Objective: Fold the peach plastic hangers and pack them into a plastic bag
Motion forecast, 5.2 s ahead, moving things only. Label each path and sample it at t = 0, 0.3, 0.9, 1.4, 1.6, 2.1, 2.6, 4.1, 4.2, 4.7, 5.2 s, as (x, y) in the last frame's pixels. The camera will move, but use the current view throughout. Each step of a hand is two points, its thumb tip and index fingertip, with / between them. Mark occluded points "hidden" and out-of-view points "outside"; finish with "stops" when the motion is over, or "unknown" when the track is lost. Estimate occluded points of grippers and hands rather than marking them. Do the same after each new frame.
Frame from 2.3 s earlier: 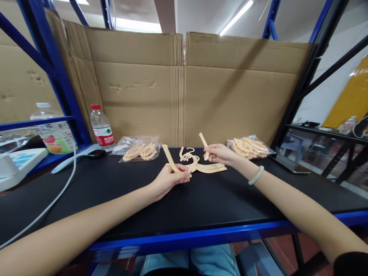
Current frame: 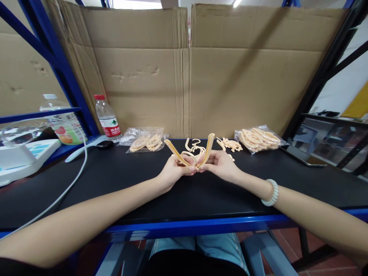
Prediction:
peach plastic hanger: (194, 166) (193, 163) (197, 150) (203, 162) stops
peach hanger arm piece: (208, 152) (205, 149) (216, 148) (218, 167) (218, 166) stops
peach hanger arm piece: (187, 144) (187, 144) (187, 144) (187, 144) (187, 144) (187, 144) (187, 144) (187, 144) (187, 144) (182, 148) (188, 135)
peach hanger hook: (196, 142) (196, 142) (196, 142) (196, 142) (196, 142) (196, 142) (196, 142) (196, 142) (196, 142) (201, 132) (207, 122)
left hand: (199, 169)/(193, 166) (200, 166)/(192, 164) (183, 149)/(179, 148) (185, 166)/(182, 162) (185, 167)/(183, 167) (183, 161)/(186, 159) (177, 153)/(179, 152) (178, 146)/(181, 146) (181, 143)/(183, 144) (190, 143)/(187, 140) (188, 140)/(189, 140)
right hand: (198, 169)/(198, 164) (196, 169)/(197, 162) (218, 148)/(219, 146) (227, 167)/(229, 164) (226, 167)/(228, 165) (221, 150)/(223, 149) (232, 151)/(236, 154) (220, 141)/(218, 142) (212, 139)/(208, 140) (197, 143)/(196, 144) (209, 123)/(206, 122)

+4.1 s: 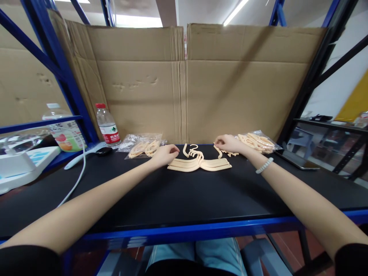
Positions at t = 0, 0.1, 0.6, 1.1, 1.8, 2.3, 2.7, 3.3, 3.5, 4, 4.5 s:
peach hanger arm piece: (185, 150) (185, 150) (180, 153) (185, 142) (182, 164) (178, 166) (178, 168) (180, 174) (181, 175) (180, 173) (183, 172)
peach hanger hook: (194, 147) (194, 147) (199, 138) (203, 129) (202, 160) (207, 162) (206, 157) (202, 163) stops
left hand: (176, 152)/(179, 152) (179, 149)/(181, 149) (188, 148)/(185, 145) (186, 146)/(186, 145) (195, 169)/(185, 165) (195, 173)/(188, 168) (196, 174)/(189, 172) (197, 177)/(191, 178) stops
right hand: (217, 146)/(215, 147) (209, 145)/(206, 145) (195, 148)/(194, 149) (206, 129)/(203, 129) (202, 164)/(202, 159) (200, 168)/(200, 163) (199, 171)/(199, 169) (198, 174)/(199, 172) (198, 175)/(199, 173) (199, 175)/(201, 173) (196, 176)/(200, 172)

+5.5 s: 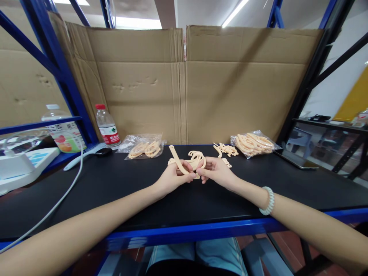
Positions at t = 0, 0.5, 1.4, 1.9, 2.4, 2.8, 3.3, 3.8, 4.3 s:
peach hanger arm piece: (179, 163) (175, 161) (172, 160) (172, 159) (170, 159) (168, 159) (170, 160) (173, 162) (174, 164)
peach hanger hook: (202, 163) (197, 157) (188, 152) (188, 152) (186, 151) (184, 150) (186, 151) (186, 157) (187, 161)
peach hanger arm piece: (219, 151) (219, 151) (220, 139) (197, 177) (193, 192) (213, 166) (215, 147) (207, 154) (205, 156)
left hand: (198, 175)/(191, 172) (196, 174)/(192, 172) (193, 170)/(190, 167) (194, 170)/(190, 167) (192, 167)/(190, 165) (191, 165)/(188, 163) (193, 169)/(190, 166) (195, 174)/(191, 171) (195, 178)/(191, 174)
right hand: (195, 172)/(198, 171) (219, 149)/(216, 150) (223, 143)/(221, 140) (210, 154)/(206, 153) (197, 190)/(195, 193) (204, 159)/(202, 160) (206, 154)/(200, 153) (203, 159)/(199, 157) (202, 161)/(197, 159)

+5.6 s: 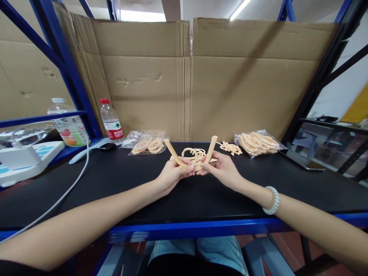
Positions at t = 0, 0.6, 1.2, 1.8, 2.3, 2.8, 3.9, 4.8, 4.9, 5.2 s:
peach hanger arm piece: (176, 157) (183, 166) (186, 167) (187, 170) (189, 170) (188, 170) (188, 155) stops
peach hanger hook: (190, 153) (208, 153) (197, 149) (203, 151) (202, 154) (201, 154) hidden hidden hidden hidden
peach hanger arm piece: (210, 153) (219, 166) (219, 167) (217, 170) (217, 170) (219, 169) hidden hidden hidden hidden
stack of peach plastic hangers: (200, 157) (200, 157) (200, 157) (200, 157) (202, 163) (202, 162) (200, 149) stops
left hand: (197, 169)/(192, 166) (184, 158)/(181, 155) (182, 168)/(182, 166) (185, 171)/(184, 172) (184, 168)/(186, 170) (193, 174)/(194, 162) (188, 157)/(191, 151) (187, 157)/(190, 156) stops
right hand: (200, 165)/(202, 161) (224, 164)/(225, 160) (227, 159)/(231, 156) (226, 173)/(229, 170) (226, 168)/(224, 166) (201, 170)/(206, 155) (197, 155)/(202, 142) (200, 156)/(203, 145) stops

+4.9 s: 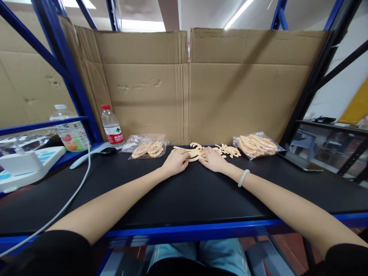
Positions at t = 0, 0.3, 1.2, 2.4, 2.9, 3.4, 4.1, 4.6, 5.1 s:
peach plastic hanger: hidden hidden (201, 157) (200, 154) (200, 153) (200, 152) (199, 151) (199, 151) (194, 152)
small peach plastic clip: hidden hidden hidden (230, 152) (232, 148) (238, 138) (231, 139) (230, 133) (230, 141)
right hand: (199, 159)/(202, 148) (200, 158)/(200, 148) (205, 164)/(201, 165) (231, 152)/(226, 152) (230, 152)/(230, 153) (237, 136)/(235, 136) (227, 137)/(231, 136) (221, 141)/(228, 138) (217, 149)/(216, 151)

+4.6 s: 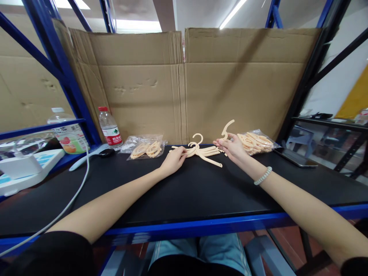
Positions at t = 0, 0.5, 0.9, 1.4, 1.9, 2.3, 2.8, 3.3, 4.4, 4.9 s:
peach plastic hanger: (197, 150) (192, 152) (186, 148) stops
small peach plastic clip: (226, 131) (226, 139) (222, 141) (223, 145) (222, 148) (222, 146) stops
left hand: (186, 154)/(187, 155) (182, 158)/(187, 156) (180, 156)/(182, 156) (178, 156)/(181, 155) stops
right hand: (217, 140)/(225, 136) (213, 148)/(212, 150) (211, 152)/(210, 152) (214, 153)/(212, 151) (214, 156)/(211, 154) (215, 156)/(212, 153) (215, 155)/(212, 151) (216, 156)/(214, 149) stops

